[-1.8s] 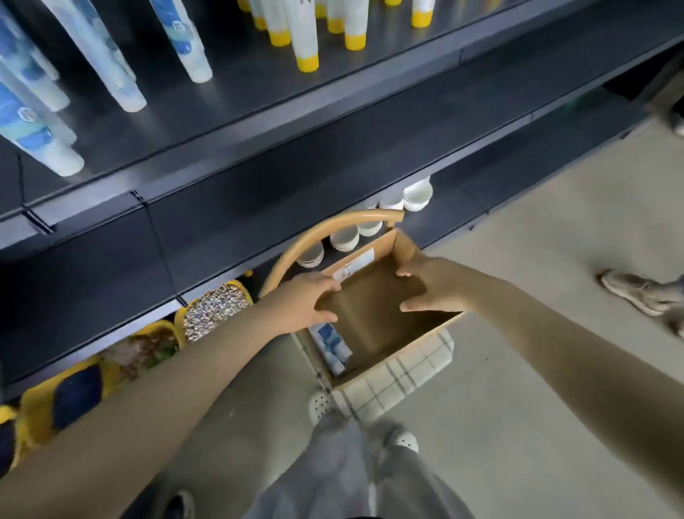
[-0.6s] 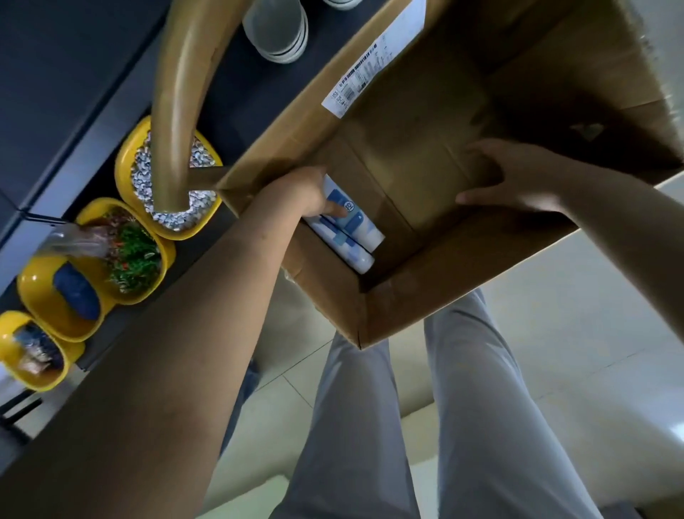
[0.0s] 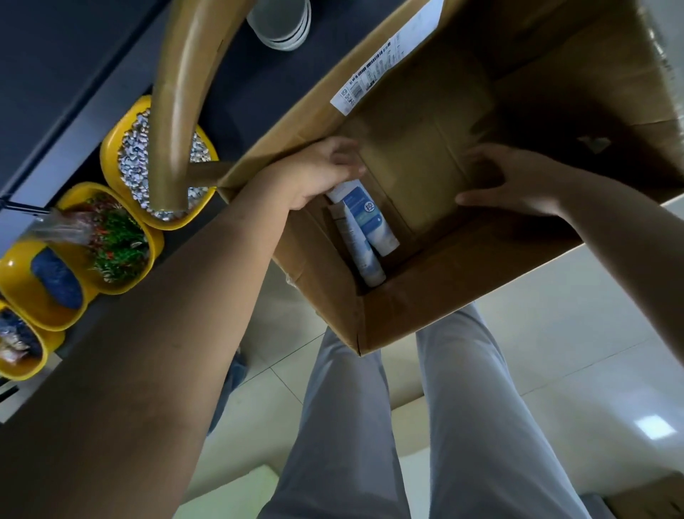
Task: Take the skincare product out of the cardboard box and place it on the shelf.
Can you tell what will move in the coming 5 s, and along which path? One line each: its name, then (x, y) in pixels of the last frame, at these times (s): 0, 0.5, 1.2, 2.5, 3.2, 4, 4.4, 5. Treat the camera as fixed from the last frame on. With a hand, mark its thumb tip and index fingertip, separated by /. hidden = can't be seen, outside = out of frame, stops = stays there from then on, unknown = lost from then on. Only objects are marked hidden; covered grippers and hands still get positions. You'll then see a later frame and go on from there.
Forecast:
white and blue skincare tube: (360, 246) (359, 248) (365, 234) (364, 211) hidden hidden hidden hidden
white and blue skincare tube: (367, 216) (367, 216) (400, 212) (482, 148) hidden hidden hidden hidden
left hand: (365, 175)/(358, 149) (349, 215)/(341, 169) (368, 196)/(359, 179) (369, 209)/(363, 189) unknown
right hand: (455, 198)/(464, 148) (449, 163)/(459, 131) (399, 177)/(394, 152) (488, 129)/(493, 106) unknown

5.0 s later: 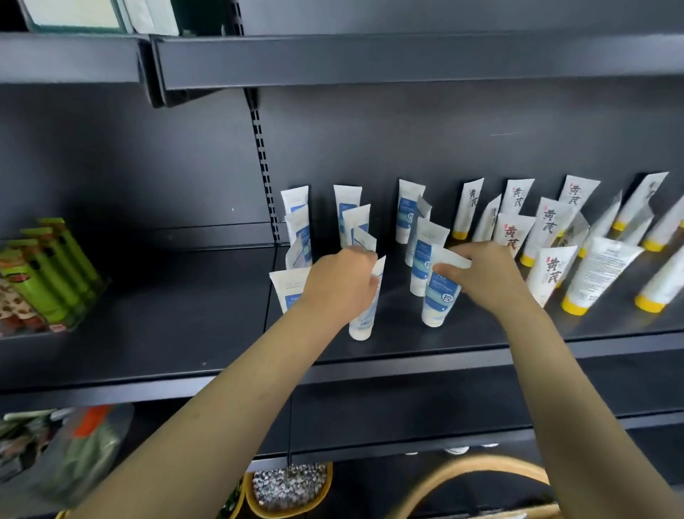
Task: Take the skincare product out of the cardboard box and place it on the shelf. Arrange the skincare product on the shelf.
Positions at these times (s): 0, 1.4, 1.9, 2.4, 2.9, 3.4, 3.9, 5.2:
left hand: (374, 269)/(366, 268) (595, 510)/(586, 396) outside outside outside outside outside outside
right hand: (438, 265)/(442, 271) outside unknown

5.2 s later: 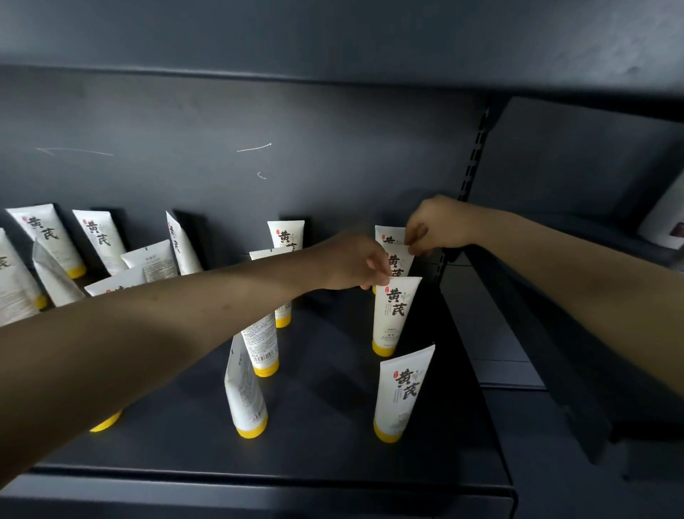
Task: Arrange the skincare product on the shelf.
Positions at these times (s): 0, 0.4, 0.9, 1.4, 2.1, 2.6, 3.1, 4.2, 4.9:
white tube with yellow cap: (244, 390) (244, 390) (244, 390) (244, 387) (246, 391) (248, 389) (236, 387) (221, 387) (228, 387)
white tube with yellow cap: (261, 342) (261, 342) (261, 342) (261, 342) (261, 342) (261, 342) (261, 342) (257, 314) (261, 317)
left hand: (387, 277)/(387, 278) (386, 278)/(388, 274) (307, 277)/(321, 266) (226, 360)/(261, 343) (237, 365)/(248, 361) (242, 354)/(248, 350) (214, 358)/(218, 353) (193, 360)/(192, 350) (203, 361)/(198, 350)
right hand: (411, 253)/(406, 250) (413, 252)/(408, 248) (414, 296)/(401, 284) (405, 375)/(390, 360) (402, 374)/(396, 360) (402, 375)/(405, 366) (316, 338)/(314, 323) (238, 313)/(239, 301) (267, 296)/(258, 292)

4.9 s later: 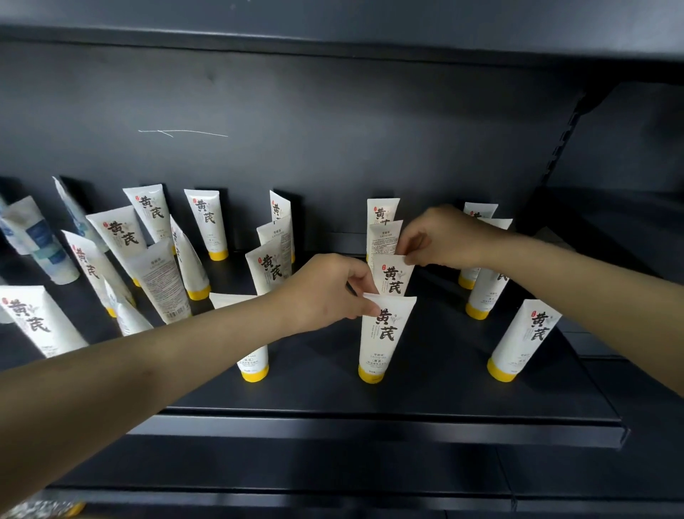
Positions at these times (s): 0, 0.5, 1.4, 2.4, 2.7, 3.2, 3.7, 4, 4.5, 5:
white tube with yellow cap: (382, 338) (395, 338) (397, 337) (399, 328) stops
white tube with yellow cap: (383, 242) (383, 242) (383, 242) (383, 242) (383, 242) (383, 242) (385, 239) (390, 236) (398, 238) (387, 236)
left hand: (380, 311)/(372, 303) (394, 313)/(389, 301) (396, 313)/(392, 299) (397, 301)/(396, 291) (397, 300)/(396, 290) (382, 240)/(380, 231) (378, 247)/(381, 248) (379, 245)/(381, 248) (384, 250)/(384, 247) (383, 253)/(379, 250)
right hand: (406, 260)/(395, 257) (408, 260)/(397, 257) (408, 262)/(398, 256) (406, 251)/(400, 248) (404, 250)/(399, 248) (409, 213)/(402, 210) (385, 215)/(385, 223) (384, 221)/(385, 221) (404, 229)/(399, 224) (390, 223)/(388, 220)

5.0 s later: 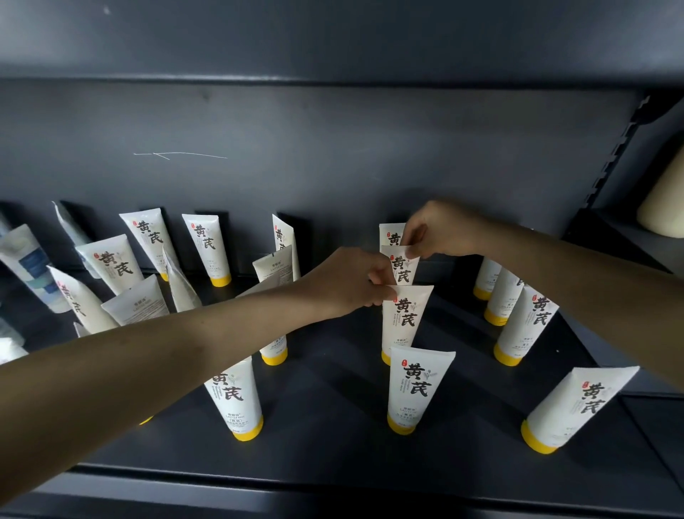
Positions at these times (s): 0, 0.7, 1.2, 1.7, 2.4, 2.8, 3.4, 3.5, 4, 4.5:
left hand: (395, 294)/(391, 290) (396, 296)/(393, 287) (389, 292)/(389, 277) (414, 334)/(406, 325) (405, 362)/(409, 355) (407, 356)/(414, 351) (404, 357)/(409, 351) stops
right hand: (405, 254)/(402, 250) (413, 259)/(406, 249) (430, 274)/(418, 262) (427, 295)/(419, 285) (431, 292)/(429, 287) (436, 279)/(437, 284) (443, 261)/(445, 265) (440, 249)/(440, 252) (409, 226)/(405, 212) (415, 228)/(415, 230)

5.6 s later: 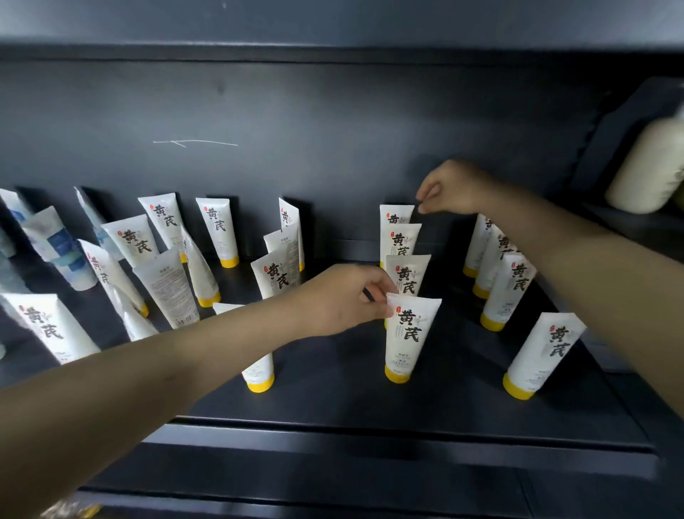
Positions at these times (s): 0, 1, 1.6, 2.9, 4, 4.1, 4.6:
white tube with yellow cap: (407, 337) (386, 339) stops
white tube with yellow cap: (252, 358) (211, 363) (181, 346) (186, 336) (196, 332) (197, 330) (200, 329)
left hand: (395, 309)/(401, 295) (237, 319)/(244, 295) (230, 311)/(234, 303) (231, 310)/(234, 307) (243, 300)/(245, 294) stops
right hand: (420, 213)/(419, 201) (297, 258)/(285, 238) (275, 269)/(271, 250) (276, 264)/(272, 253) (273, 270)/(274, 264) (272, 269)/(274, 265) (279, 260)/(285, 255)

